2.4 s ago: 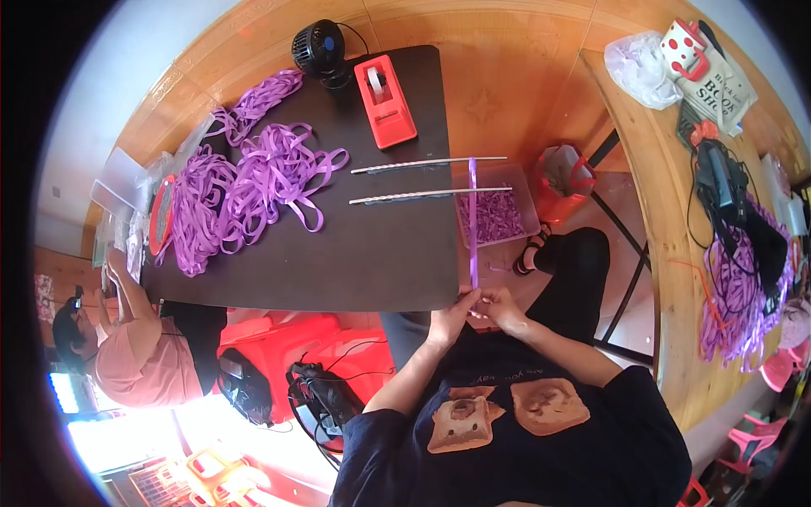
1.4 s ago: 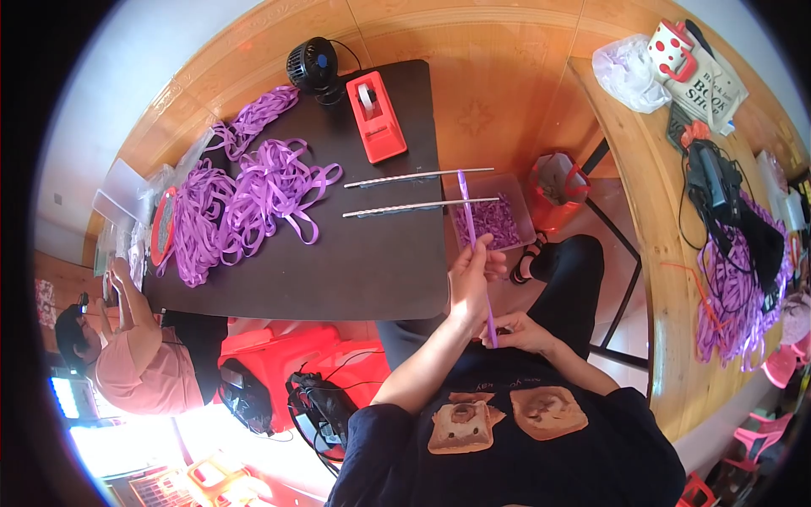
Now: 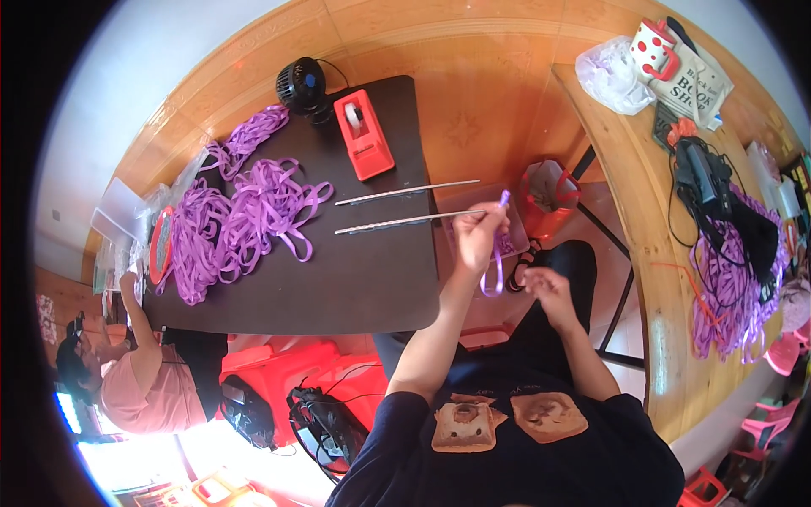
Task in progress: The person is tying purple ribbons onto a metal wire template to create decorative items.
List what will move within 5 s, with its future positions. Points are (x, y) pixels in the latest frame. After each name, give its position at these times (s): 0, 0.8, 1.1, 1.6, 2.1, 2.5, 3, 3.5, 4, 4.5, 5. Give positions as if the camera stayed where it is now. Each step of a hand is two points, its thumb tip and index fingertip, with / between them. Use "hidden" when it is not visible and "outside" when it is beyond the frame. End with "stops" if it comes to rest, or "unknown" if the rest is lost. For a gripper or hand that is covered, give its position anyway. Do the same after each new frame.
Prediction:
purple ribbon loop: (497, 247) (513, 262) (517, 266) (520, 278) (516, 277) (516, 285) (509, 238) (464, 198) (464, 209) (467, 241) (462, 261)
left hand: (500, 210)/(505, 208) (514, 267)/(517, 256) (509, 268)/(511, 260) (511, 275)/(511, 271) (503, 277)/(508, 274) (504, 295)/(507, 295) (500, 255)/(506, 252) (471, 219)/(470, 207) (469, 230)/(472, 223) (475, 302)/(481, 298) (462, 305)/(464, 294)
right hand: (529, 285)/(526, 273) (524, 260)/(524, 257) (522, 259)/(518, 271) (523, 270)/(529, 270) (532, 275)/(530, 261) (528, 275)/(530, 278) (526, 221)/(519, 217) (471, 173)/(460, 164) (454, 208)/(446, 195) (456, 272)/(451, 274) (464, 343)/(463, 343)

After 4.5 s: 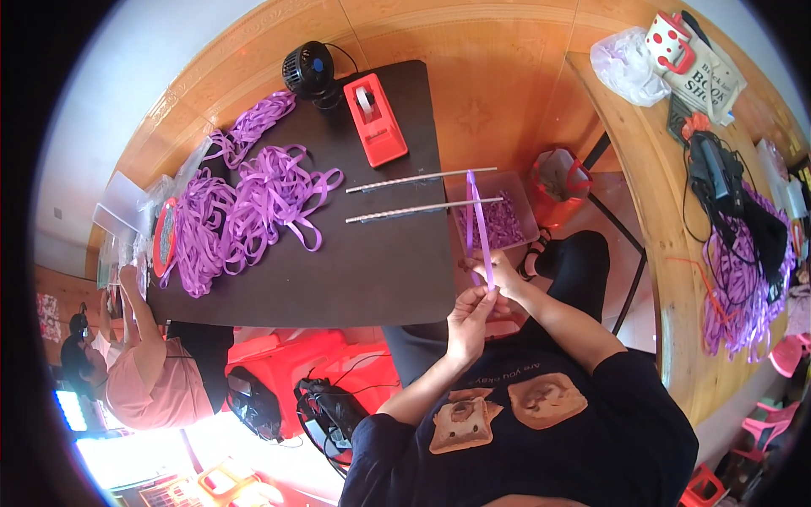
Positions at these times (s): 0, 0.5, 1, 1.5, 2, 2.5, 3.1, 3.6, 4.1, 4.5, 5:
purple ribbon loop: (480, 231) (475, 252) (478, 262) (479, 260) (481, 266) (481, 237) (481, 242) (479, 245) (497, 253) (475, 169) (475, 186)
left hand: (489, 294)/(495, 290) (475, 297)/(477, 285) (480, 306)/(482, 298) (481, 304)/(480, 303) (486, 311)/(487, 312) (481, 224)/(496, 208) (453, 180)/(473, 163) (453, 182)/(466, 166) (461, 186)/(479, 188) (461, 190)/(471, 185) (469, 185)/(465, 167)
right hand: (467, 262)/(463, 264) (475, 335)/(474, 335) (480, 350)/(475, 348) (491, 341)/(484, 338) (489, 289)/(480, 278) (496, 287)/(486, 281) (493, 287)/(483, 279) (487, 289)/(481, 282) (491, 238)/(476, 225) (456, 132)/(455, 136) (460, 163)/(461, 170)

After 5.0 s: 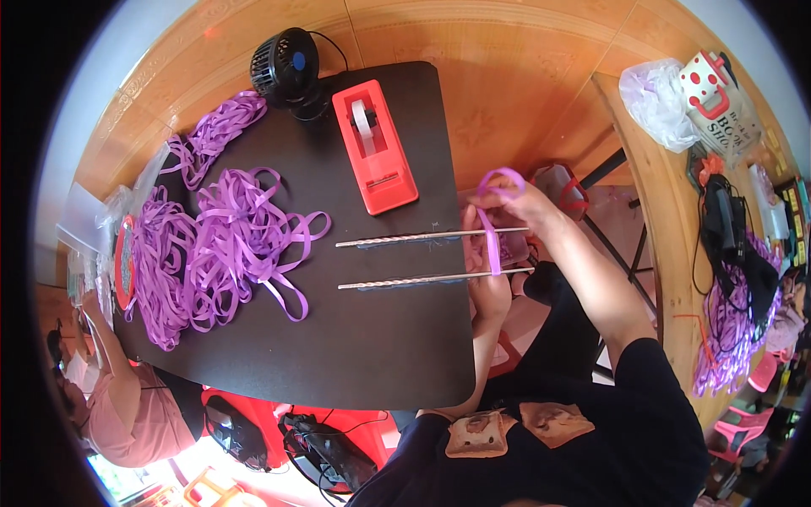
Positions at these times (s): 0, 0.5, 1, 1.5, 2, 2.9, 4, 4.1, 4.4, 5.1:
purple ribbon loop: (492, 231) (480, 245) (487, 269) (480, 272) (482, 276) (488, 278) (484, 219) (483, 219) (485, 232) (480, 240)
left hand: (488, 234)/(484, 210) (488, 261)/(492, 250) (493, 286)/(503, 278) (491, 330)/(495, 317) (486, 335)/(494, 329) (493, 346)/(494, 344) (493, 250)/(480, 227) (492, 249)/(479, 227) (487, 237)/(473, 212) (478, 246)/(484, 240)
right hand: (473, 198)/(473, 206) (489, 273)/(480, 269) (510, 334)/(513, 321) (496, 359)/(491, 339) (500, 374)/(489, 343) (502, 331)/(499, 329) (475, 193)/(479, 201) (474, 193)/(478, 201) (476, 208)/(476, 214) (488, 269)/(480, 264)

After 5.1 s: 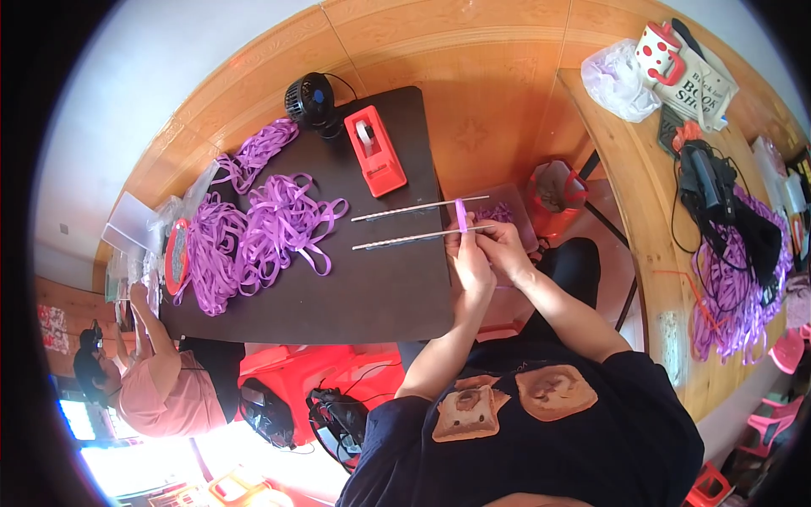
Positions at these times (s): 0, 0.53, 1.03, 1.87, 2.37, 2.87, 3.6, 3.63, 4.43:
piece of clear tape: hidden hidden hidden (376, 150) (377, 168) (416, 185) (465, 210) (465, 210) (458, 221)
left hand: (462, 222)/(467, 217) (477, 235)/(474, 229) (431, 220)/(474, 227) (431, 218)/(478, 226) (434, 221)/(482, 219) (449, 228)/(483, 223) (440, 228)/(479, 227) stops
right hand: (471, 239)/(464, 236) (465, 240)/(458, 246) (485, 241)/(480, 247) (377, 155)/(386, 163) (379, 170)/(384, 179) (415, 183)/(419, 184) (473, 212)/(479, 218) (472, 213)/(479, 218) (465, 218)/(479, 218)

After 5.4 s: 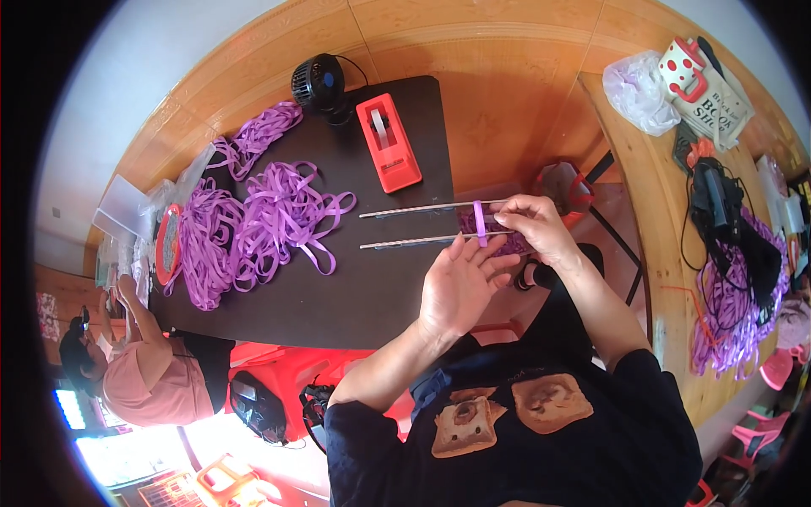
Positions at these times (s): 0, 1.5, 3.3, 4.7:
left hand: (456, 236)/(494, 233) (455, 234)/(497, 233) (454, 234)/(494, 233) (518, 333)/(536, 328)
right hand: (500, 216)/(498, 220) (484, 214)/(470, 196) (486, 210)/(462, 194) (490, 197)/(477, 194)

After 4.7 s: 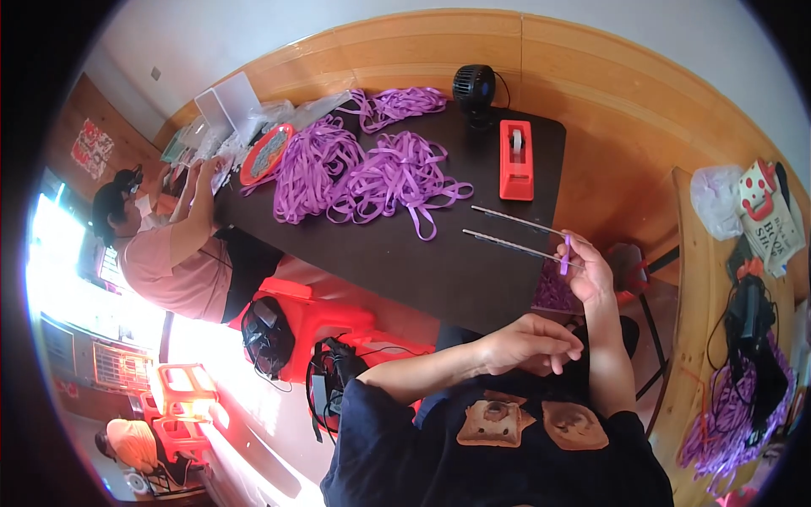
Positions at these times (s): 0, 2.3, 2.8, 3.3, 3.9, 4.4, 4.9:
purple ribbon loop: hidden (323, 59) (306, 67) (322, 79) (342, 88) (294, 108) (333, 78)
tangled bunch of purple ribbons: (399, 177) (376, 150) (376, 150) (369, 173) (392, 184) (426, 173) (404, 190)
left hand: (566, 348)/(580, 350) outside outside outside (341, 6)/(350, 1) (259, 84)/(264, 83) unknown
right hand: (576, 238)/(566, 232) (570, 338)/(571, 334) (566, 337)/(568, 334) (543, 302)/(542, 297) (398, 158)/(399, 146) (444, 142)/(441, 129) (386, 161)/(392, 111)

